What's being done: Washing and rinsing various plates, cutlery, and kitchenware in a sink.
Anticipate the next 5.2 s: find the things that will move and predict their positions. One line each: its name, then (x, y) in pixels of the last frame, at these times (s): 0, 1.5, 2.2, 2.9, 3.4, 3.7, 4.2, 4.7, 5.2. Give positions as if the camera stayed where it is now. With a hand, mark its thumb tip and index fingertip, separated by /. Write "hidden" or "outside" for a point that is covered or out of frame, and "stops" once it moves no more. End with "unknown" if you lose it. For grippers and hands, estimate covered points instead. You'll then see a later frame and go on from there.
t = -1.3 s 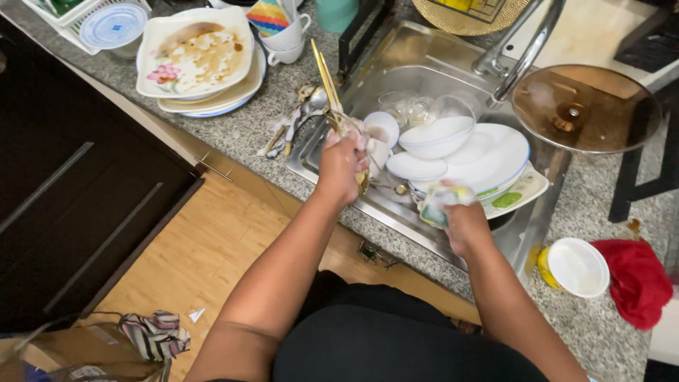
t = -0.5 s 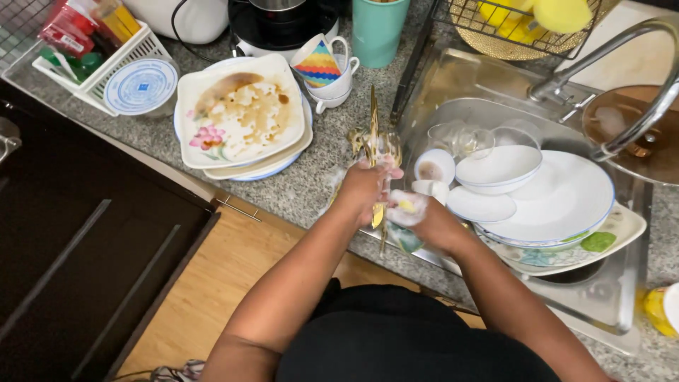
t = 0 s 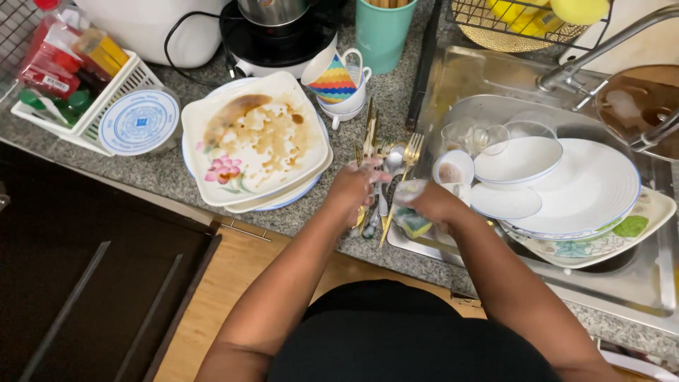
yellow and green sponge: (411, 215) (542, 189) (541, 208) (547, 206) (570, 188) (582, 185) (523, 206) (532, 198) (520, 211)
bunch of gold knives and spoons: (367, 164) (497, 209) (522, 194) (520, 200) (520, 207) (511, 203) (502, 212) (460, 171) (494, 170)
gold fork: (402, 185) (389, 177) stops
left hand: (371, 166)/(381, 164) (496, 219)/(492, 228) (503, 215)/(509, 208) (513, 218)/(525, 214) (511, 216)/(506, 222) (496, 222)/(491, 224) (497, 221)/(489, 217) (470, 163)/(470, 161) (505, 182)/(511, 184)
right hand: (402, 202)/(396, 198) (547, 187)/(547, 175) (538, 197)/(537, 185) (552, 199)/(546, 178) (571, 184)/(572, 169) (569, 182)/(570, 175) (525, 222)/(510, 204) (530, 210)/(526, 185) (515, 206)/(508, 195)

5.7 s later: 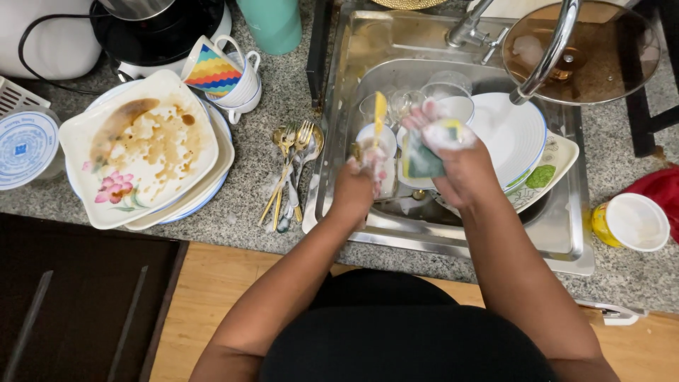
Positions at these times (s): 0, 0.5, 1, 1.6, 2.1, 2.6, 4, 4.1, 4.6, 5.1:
yellow and green sponge: (430, 152) (453, 126) (400, 170) (419, 164) (409, 165) (401, 190) (429, 174) (446, 160) (396, 174) (420, 148)
bunch of gold knives and spoons: (373, 149) (392, 165) (375, 158) (370, 162) (381, 168) (345, 151) (373, 156) (369, 156) (379, 158) (334, 156)
left hand: (371, 159)/(378, 159) (386, 188)/(388, 173) (374, 191)/(370, 164) (380, 178)/(385, 168) (378, 197)/(390, 186) (358, 159)/(358, 142) (372, 182)/(375, 167) (371, 179)/(375, 166) (376, 185)/(384, 170) (348, 164)/(357, 161)
right hand: (422, 133)/(420, 112) (452, 113)/(463, 95) (393, 170)/(391, 152) (418, 149)/(410, 138) (407, 166)/(406, 151) (391, 190)/(384, 178) (426, 160)/(414, 152) (442, 150)/(437, 139) (395, 172)/(397, 147) (418, 138)/(413, 130)

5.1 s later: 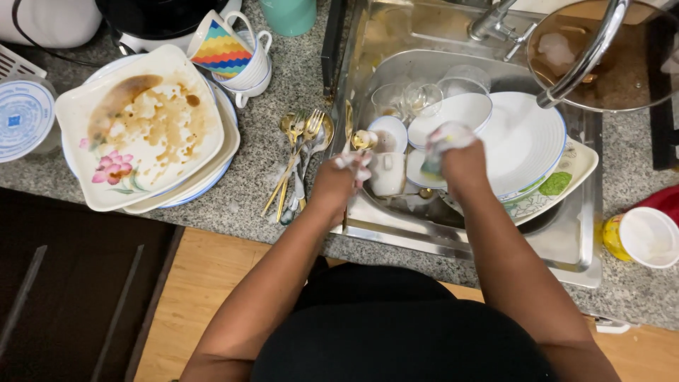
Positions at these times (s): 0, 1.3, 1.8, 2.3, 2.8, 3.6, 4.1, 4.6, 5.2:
yellow and green sponge: (440, 152) (408, 202) (420, 222) (443, 238) (497, 211) (524, 178) (562, 192) (522, 234) (558, 205)
bunch of gold knives and spoons: (350, 154) (378, 167) (399, 183) (423, 167) (455, 142) (469, 179) (424, 175) (475, 175) (492, 177)
left hand: (363, 163)/(373, 161) (388, 163)/(397, 164) (411, 171)/(416, 176) (424, 169)/(430, 169) (466, 146)/(471, 144) (483, 186)/(482, 181) (433, 170)/(441, 163) (491, 174)/(496, 167) (505, 184)/(505, 172)
right hand: (439, 141)/(434, 132) (408, 186)/(409, 182) (421, 202)/(413, 193) (439, 215)/(438, 200) (484, 203)/(484, 188) (522, 169)/(525, 142) (547, 200)/(547, 177) (513, 251)/(504, 244) (551, 203)/(561, 186)

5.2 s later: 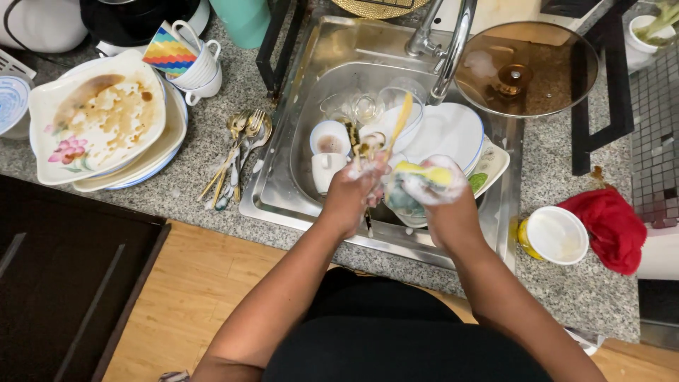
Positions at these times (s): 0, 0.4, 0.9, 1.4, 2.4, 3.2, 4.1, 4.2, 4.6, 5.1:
yellow and green sponge: (416, 185) (425, 163) (393, 157) (352, 203) (335, 175) (327, 151) (324, 138) (326, 138) (340, 135) (343, 153)
bunch of gold knives and spoons: (370, 161) (366, 181) (310, 170) (276, 163) (284, 166) (307, 130) (302, 134) (304, 141) (316, 158) (325, 164)
left hand: (379, 167)/(384, 158) (376, 186)/(380, 180) (316, 165)/(329, 167) (280, 155)/(292, 159) (299, 162)/(308, 170) (310, 135)/(323, 134) (305, 132)/(316, 124) (308, 134)/(318, 126) (320, 145)/(328, 135) (329, 154)/(341, 151)
right hand: (408, 182)/(419, 168) (411, 155)/(421, 145) (392, 151)/(401, 132) (355, 212)/(359, 210) (331, 184)/(328, 169) (319, 166)/(335, 134) (314, 156)/(305, 136) (314, 151)/(305, 132) (335, 149)/(331, 137) (341, 168)/(331, 161)

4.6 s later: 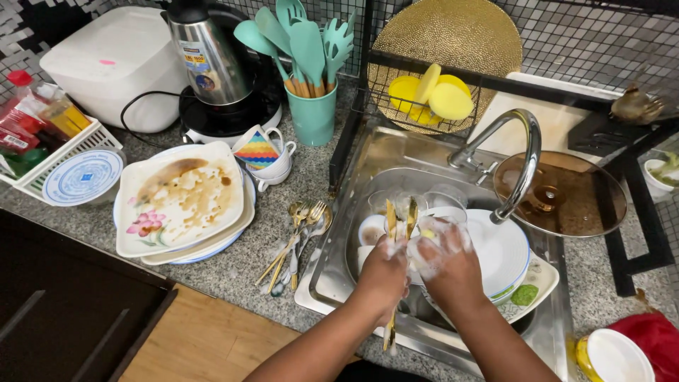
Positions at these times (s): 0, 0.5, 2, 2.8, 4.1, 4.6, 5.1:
yellow and green sponge: (426, 242) (428, 259) (426, 227) (434, 236) (435, 268) (536, 304) (648, 351)
bunch of gold knives and spoons: (397, 260) (402, 265) (379, 230) (401, 237) (428, 225) (504, 231) (462, 268)
left hand: (404, 249)/(409, 238) (408, 256)/(417, 254) (390, 247)/(398, 236) (407, 261)/(417, 250) (444, 225)/(454, 224) (524, 224)/(532, 236) (463, 230)/(473, 231)
right hand: (421, 255)/(418, 243) (423, 273)/(417, 267) (428, 221)/(432, 204) (434, 244)/(434, 216) (444, 268)/(438, 241) (543, 314)/(540, 287) (622, 346)/(642, 329)

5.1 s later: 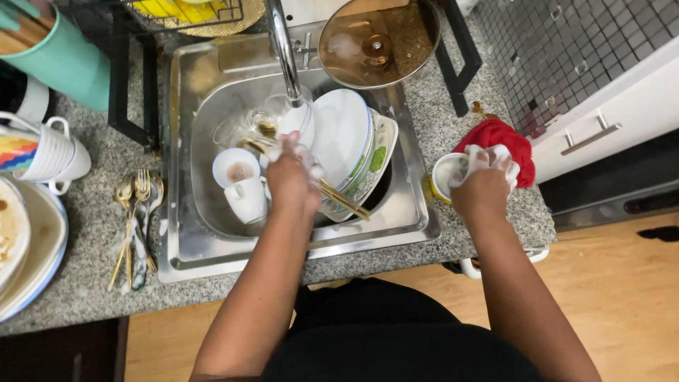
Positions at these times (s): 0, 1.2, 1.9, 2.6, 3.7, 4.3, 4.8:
yellow and green sponge: (483, 164) (472, 192) stops
bunch of gold knives and spoons: (302, 176) (313, 179) (309, 161) (316, 155) (321, 178) (317, 184) (303, 176)
chrome faucet handle: (306, 50) (306, 50) (309, 61) (291, 42) (289, 56) stops
left hand: (285, 138)/(296, 135) (307, 145)/(317, 147) (304, 126)/(310, 129) (313, 119)/(319, 124) (321, 148)/(329, 147) (322, 154)/(327, 157) (310, 152)/(314, 149)
right hand: (456, 174)/(466, 151) (325, 94)/(320, 89) (318, 65)/(313, 63) (288, 59)/(292, 41) (295, 132)/(301, 137) (305, 129)/(301, 130) (304, 127)/(297, 123)

